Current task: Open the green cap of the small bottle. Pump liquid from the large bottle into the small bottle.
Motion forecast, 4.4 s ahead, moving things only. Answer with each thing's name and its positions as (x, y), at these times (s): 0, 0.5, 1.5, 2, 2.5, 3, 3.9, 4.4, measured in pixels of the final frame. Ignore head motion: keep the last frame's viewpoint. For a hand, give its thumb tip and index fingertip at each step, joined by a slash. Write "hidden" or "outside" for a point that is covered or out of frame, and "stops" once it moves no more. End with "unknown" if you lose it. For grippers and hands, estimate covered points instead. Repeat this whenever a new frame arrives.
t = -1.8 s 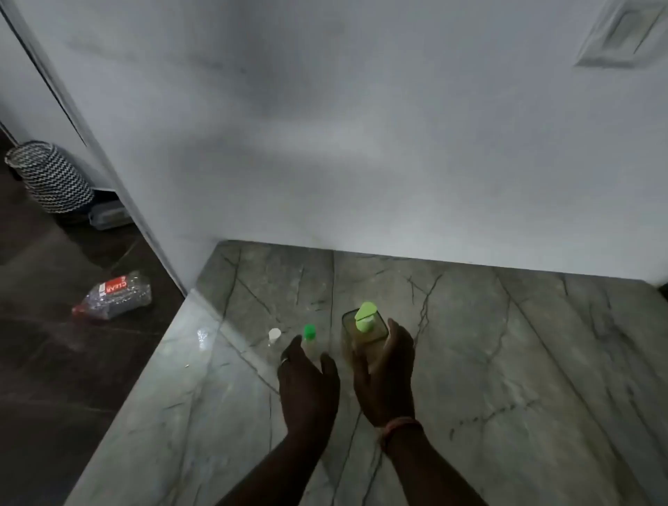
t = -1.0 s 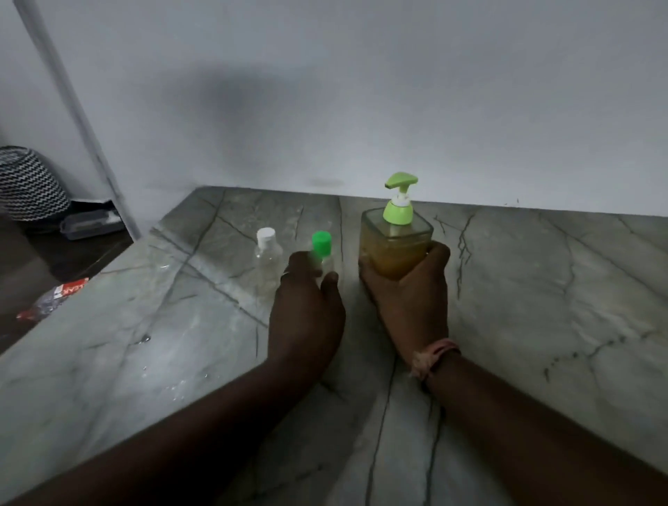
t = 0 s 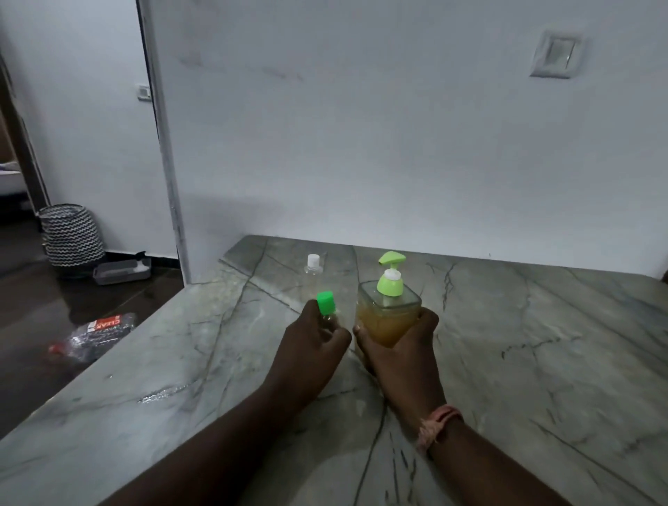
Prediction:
small clear plastic bottle: (328, 328) (327, 324) (323, 332) (316, 323) (313, 331) (281, 302) (284, 294) (340, 301)
small green bottle cap: (326, 303) (335, 299) (341, 310) (329, 297) (326, 302) (322, 313) (305, 323) hidden
left hand: (344, 326)/(337, 322) (346, 325)/(350, 311) (350, 349)/(347, 334) (342, 334)/(342, 339) (301, 289)/(333, 346) (265, 268)/(299, 302) (283, 278)/(297, 287) (351, 300)/(355, 299)
right hand: (354, 327)/(406, 306) (328, 288)/(340, 283) (330, 312)/(328, 307) (329, 313)/(317, 268) (319, 314)/(322, 274) (317, 320)/(324, 305) (306, 254)/(312, 262) (408, 212)/(377, 256)

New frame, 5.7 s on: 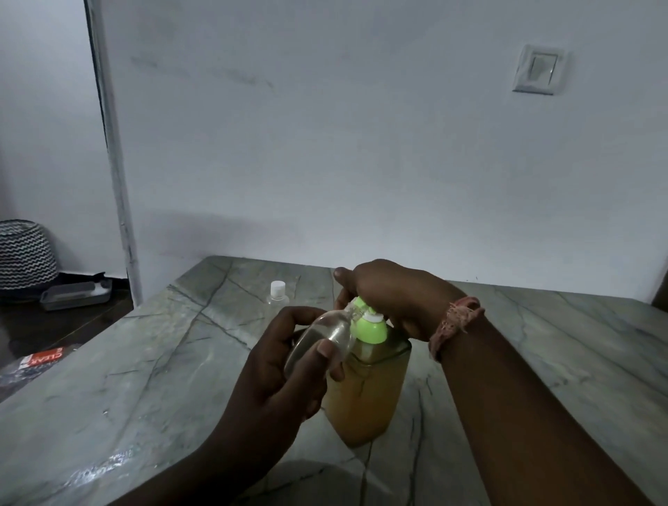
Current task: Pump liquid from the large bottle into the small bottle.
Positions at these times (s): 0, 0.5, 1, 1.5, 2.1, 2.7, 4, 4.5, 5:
small clear plastic bottle: hidden (315, 344) (308, 330) (304, 332) (306, 328) (309, 333) (309, 335) stops
large pump bottle with green pump: hidden (362, 386) (370, 387) (374, 388) (368, 385) (367, 380) (350, 371) (351, 373) (355, 373)

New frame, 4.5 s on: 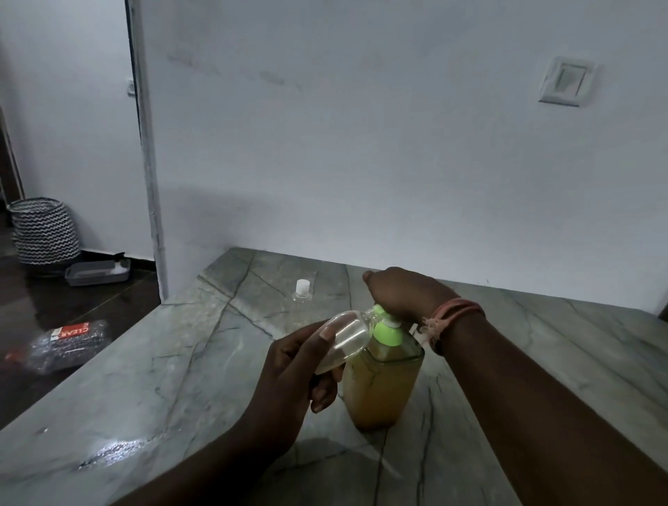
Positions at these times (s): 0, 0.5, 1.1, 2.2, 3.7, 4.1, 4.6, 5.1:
left hand: (333, 334)/(355, 317) (329, 333)/(357, 325) (331, 332)/(358, 323) (330, 334)/(356, 326) (336, 337)/(361, 329) (333, 334)/(357, 324) stops
right hand: (379, 284)/(378, 287) (385, 293)/(378, 293) (379, 286)/(382, 301) (384, 286)/(375, 286) (380, 282)/(382, 302) (381, 283)/(376, 296) (377, 271)/(377, 280) (373, 269)/(376, 284)

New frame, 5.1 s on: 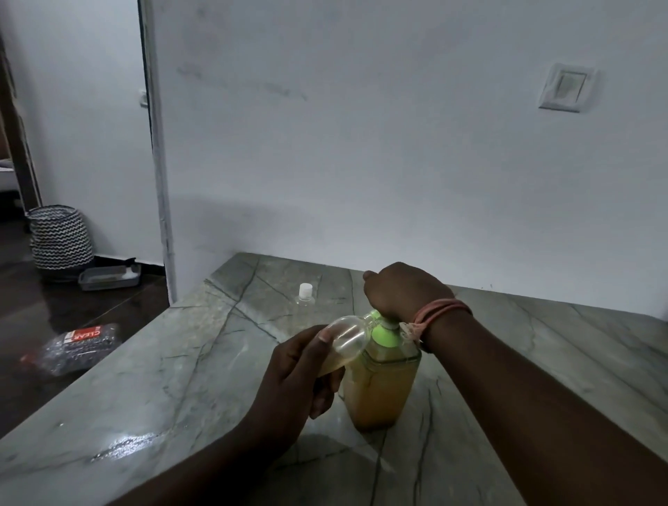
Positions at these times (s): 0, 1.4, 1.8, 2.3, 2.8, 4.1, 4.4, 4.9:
right hand: (373, 273)/(376, 288) (367, 275)/(381, 296) (372, 278)/(383, 296) (369, 275)/(382, 294) (366, 268)/(385, 287) (366, 276)/(383, 295) (366, 279)/(378, 298) (360, 282)/(378, 300)

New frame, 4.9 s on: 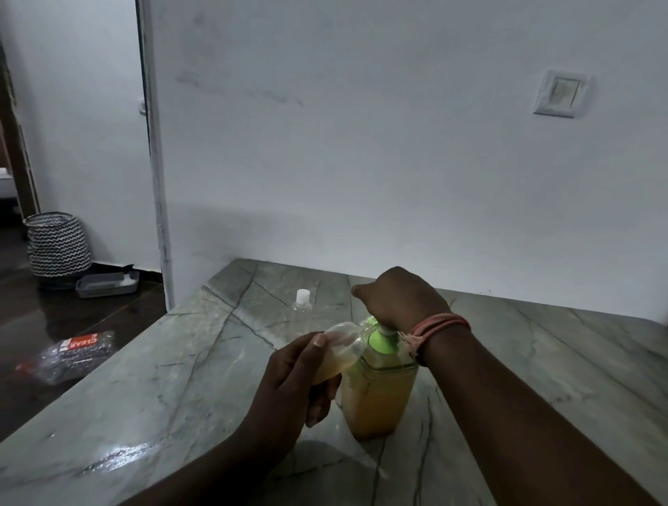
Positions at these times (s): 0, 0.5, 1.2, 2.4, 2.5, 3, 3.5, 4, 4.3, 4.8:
right hand: (357, 287)/(376, 306) (361, 288)/(377, 305) (362, 276)/(381, 289) (360, 286)/(377, 307) (360, 282)/(379, 301) stops

